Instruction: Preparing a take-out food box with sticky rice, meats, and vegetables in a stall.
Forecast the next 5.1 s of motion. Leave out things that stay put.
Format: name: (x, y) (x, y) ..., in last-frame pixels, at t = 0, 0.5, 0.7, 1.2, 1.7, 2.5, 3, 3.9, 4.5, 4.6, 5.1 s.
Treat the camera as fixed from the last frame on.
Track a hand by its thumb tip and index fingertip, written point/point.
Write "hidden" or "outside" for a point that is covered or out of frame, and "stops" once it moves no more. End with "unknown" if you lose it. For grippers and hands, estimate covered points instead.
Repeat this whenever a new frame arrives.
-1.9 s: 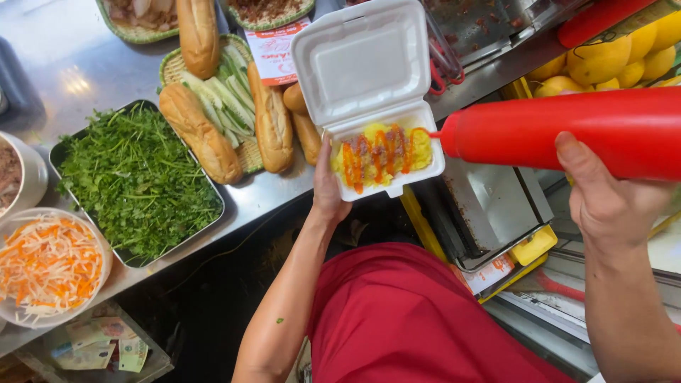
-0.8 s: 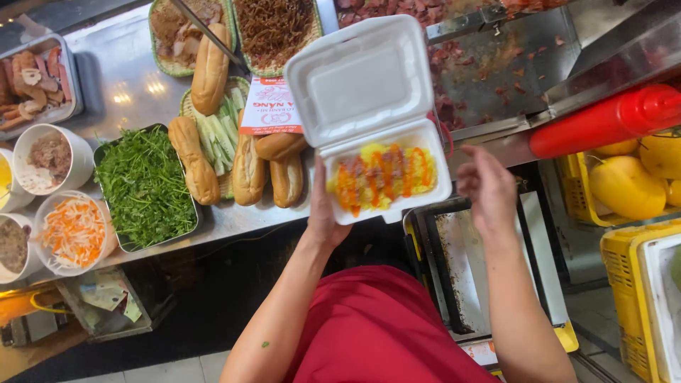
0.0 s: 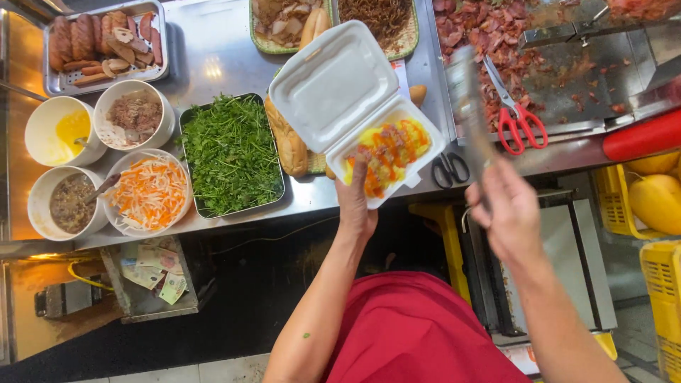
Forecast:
white foam clamshell box: (360, 119) (408, 137) (449, 131) (441, 139) (428, 114) (428, 114) (428, 114) (424, 112) (394, 95) (382, 97) (352, 110)
metal tongs: (473, 128) (487, 136) (541, 122) (500, 128) (549, 78) (570, 64) stops
red-handled scissors: (514, 112) (514, 112) (514, 112) (514, 112) (514, 112) (500, 139) (461, 194) (472, 114) (458, 106) (469, 98) (465, 92)
cucumber strip: hidden hidden hidden hidden (300, 101) (394, 140) (427, 142) hidden hidden hidden hidden
left hand: (362, 159)/(359, 141) (402, 166)/(401, 158) (396, 152)/(409, 147) (385, 166)/(378, 174) (307, 88)/(296, 84) (365, 148)/(363, 144) (406, 144)/(404, 144) (379, 149)/(384, 152) (350, 134)/(374, 122) (339, 137)/(361, 123) (307, 148)/(334, 134)
right hand: (487, 172)/(474, 160) (509, 188)/(504, 168) (537, 163)/(521, 162) (484, 165)/(470, 164) (537, 110)/(551, 109) (493, 163)/(495, 147) (462, 199)/(443, 206) (458, 128)/(466, 111) (454, 114)/(448, 95) (459, 109)/(458, 87) (469, 113)/(487, 84)

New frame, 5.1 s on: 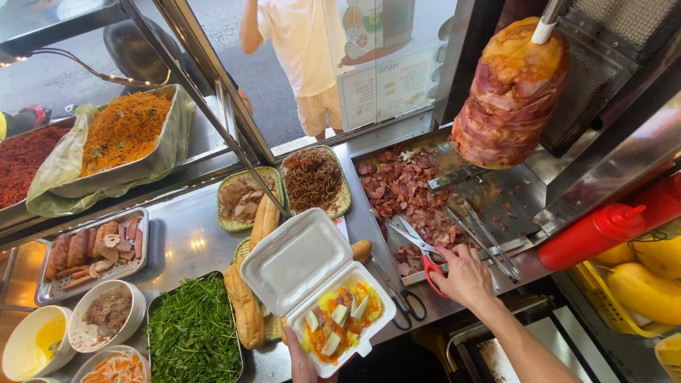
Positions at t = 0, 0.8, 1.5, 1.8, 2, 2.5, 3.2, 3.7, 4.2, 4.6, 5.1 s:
white foam clamshell box: (317, 292) (313, 305) outside outside outside outside outside outside outside outside outside
metal tongs: (486, 239) (496, 242) outside outside outside outside outside (28, 312) (40, 279) (10, 286) outside
red-handled scissors: (426, 253) (448, 267) stops
bunch of pickled carrot and radish shreds: hidden hidden hidden hidden hidden outside outside outside outside outside (32, 378)
bunch of pale pork roll slices: hidden hidden hidden hidden hidden hidden hidden (122, 257) (122, 257) (92, 261) (12, 371)
left hand: (284, 327)/(313, 306) (273, 342)/(302, 313) outside outside outside outside outside outside outside outside outside/(9, 376)
right hand: (432, 272)/(443, 245) (497, 263)/(515, 249) outside/(221, 372) outside outside outside outside (132, 282)/(140, 263) (124, 258)/(137, 251) (106, 261)/(115, 254) (52, 343)/(55, 323)

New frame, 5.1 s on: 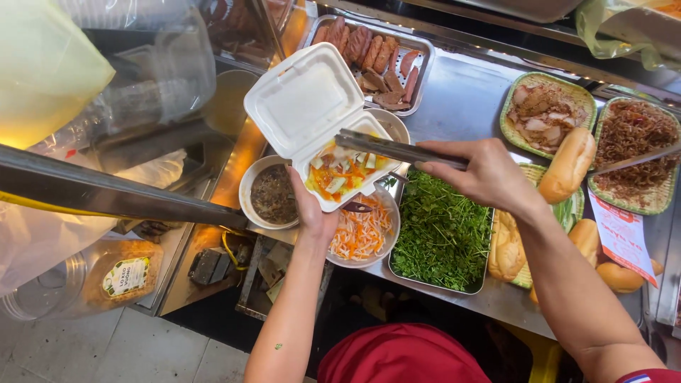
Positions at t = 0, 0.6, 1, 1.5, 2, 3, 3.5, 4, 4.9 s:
white foam clamshell box: (325, 130) (296, 176) (302, 176) (404, 170) outside outside stops
metal tongs: (402, 151) (433, 87) (407, 72) (530, 135) outside outside outside outside outside
bunch of pale pork roll slices: (340, 152) (320, 196) (327, 201) (400, 197) (615, 292) hidden hidden hidden hidden
pair of pink sausage strips: (410, 72) (410, 72) (400, 70) (504, 94) outside outside outside outside outside
left hand: (288, 169)/(312, 146) (262, 216)/(287, 190) (264, 218)/(292, 192) (339, 193)/(363, 177) (584, 262)/(605, 270) (679, 295)/(645, 273) (661, 265)/(640, 257) (657, 259)/(646, 255) (675, 260)/(665, 252)
right hand: (429, 168)/(423, 144) (435, 102)/(440, 91) (421, 89)/(430, 78) (537, 160)/(538, 144) outside outside outside outside outside

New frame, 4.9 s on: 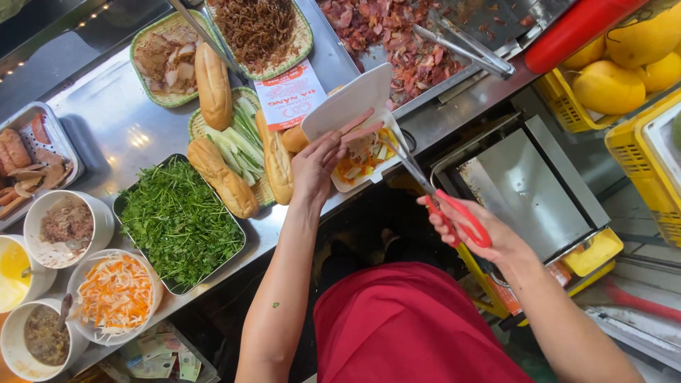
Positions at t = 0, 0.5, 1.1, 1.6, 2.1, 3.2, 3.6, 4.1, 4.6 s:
white foam clamshell box: (353, 128) (353, 128) (353, 128) (352, 140) (348, 137) (285, 109) (317, 79) (301, 79) (318, 77)
metal tongs: (468, 45) (468, 45) (468, 45) (468, 45) (468, 45) (458, 58) (462, 72) (429, 77) (429, 79)
red-handled scissors: (436, 197) (411, 190) (405, 212) (407, 124) (430, 120) (363, 163) stops
pair of pink sausage strips: (359, 127) (360, 144) (368, 144) (357, 152) (368, 162) (313, 142) (340, 109) (326, 109) (341, 110)
bunch of shaved roast meat: hidden hidden hidden hidden hidden hidden (414, 70) (392, 67) (353, 79)
left hand: (331, 138)/(335, 132) (341, 144)/(343, 142) (349, 154)/(345, 145) (332, 191)/(344, 190) (323, 189)/(328, 176) (259, 158)/(285, 131) (286, 121)/(311, 98) (273, 128)/(300, 102) (291, 125)/(319, 101)
right hand: (443, 205)/(421, 203) (415, 192)/(400, 202) (407, 223)/(394, 220) (395, 139)/(400, 121) (424, 132)/(411, 120) (480, 75)/(493, 56) (476, 85)/(478, 69) (442, 92)/(441, 73) (456, 95)/(445, 59)

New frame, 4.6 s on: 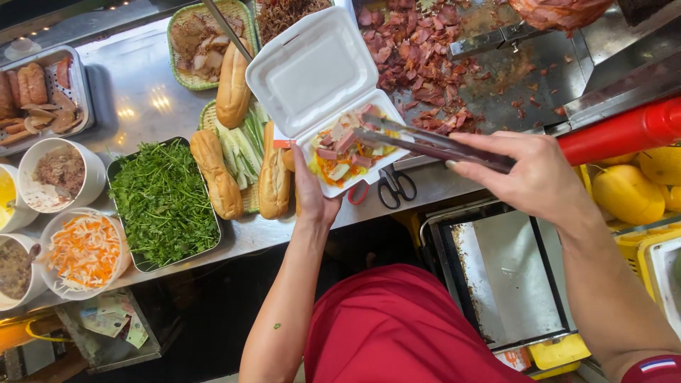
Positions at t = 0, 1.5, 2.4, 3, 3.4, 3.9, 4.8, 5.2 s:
white foam clamshell box: (330, 106) (180, 182) (121, 153) (61, 205) outside outside outside outside
metal tongs: (436, 144) (315, 110) (193, 116) (157, 223) (83, 255) (28, 343) outside outside
pair of pink sausage strips: (346, 140) (216, 195) (150, 174) (92, 220) outside outside outside outside
bunch of shaved roast meat: (362, 124) (210, 182) (135, 164) hidden hidden hidden hidden hidden
roast pork slice: hidden hidden (115, 122) (89, 250) outside outside outside outside
left hand: (292, 145)/(327, 125) (151, 235)/(179, 195) (87, 197)/(118, 172) (33, 259)/(71, 224) outside outside outside outside
right hand: (458, 169)/(456, 131) (329, 127)/(334, 100) (198, 144)/(199, 119) (175, 235)/(156, 212) (103, 271)/(90, 243) (44, 345)/(38, 327) outside outside

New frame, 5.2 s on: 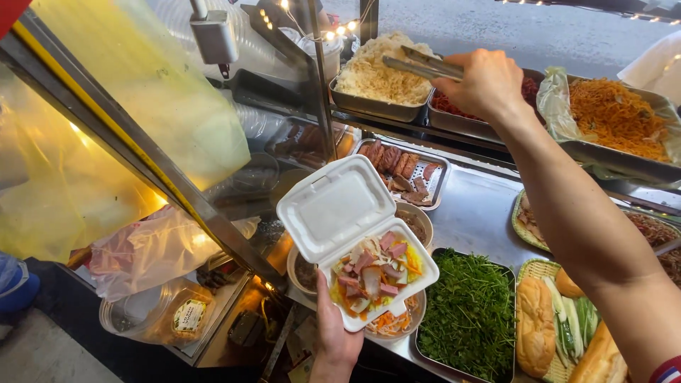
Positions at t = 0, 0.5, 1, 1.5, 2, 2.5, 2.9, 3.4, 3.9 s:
white foam clamshell box: (358, 239) (378, 223) (396, 259) (395, 284) (402, 301) (410, 316) (428, 308) (418, 289) (337, 365)
metal tongs: (428, 65) (491, 142) (499, 362) outside outside outside outside outside (523, 326)
pair of pink sausage strips: (372, 266) (395, 252) hidden hidden hidden hidden hidden hidden hidden
roast pork slice: (371, 281) (393, 261) hidden hidden hidden hidden hidden hidden hidden
clump of pale meat floss: (389, 62) (409, 108) (402, 306) (412, 342) (423, 363) (432, 360) (453, 354) (445, 330) outside
left hand: (317, 272)/(346, 249) (341, 251)/(369, 230) (377, 298)/(398, 273) (384, 345)/(390, 299) (397, 365)/(401, 322) (384, 365)/(411, 332) (417, 374)/(419, 335) (400, 348)/(408, 323) outside/(328, 382)
right hand: (440, 79)/(443, 61) (527, 155)/(527, 127) outside/(541, 346) outside outside outside outside outside (528, 357)/(541, 326)

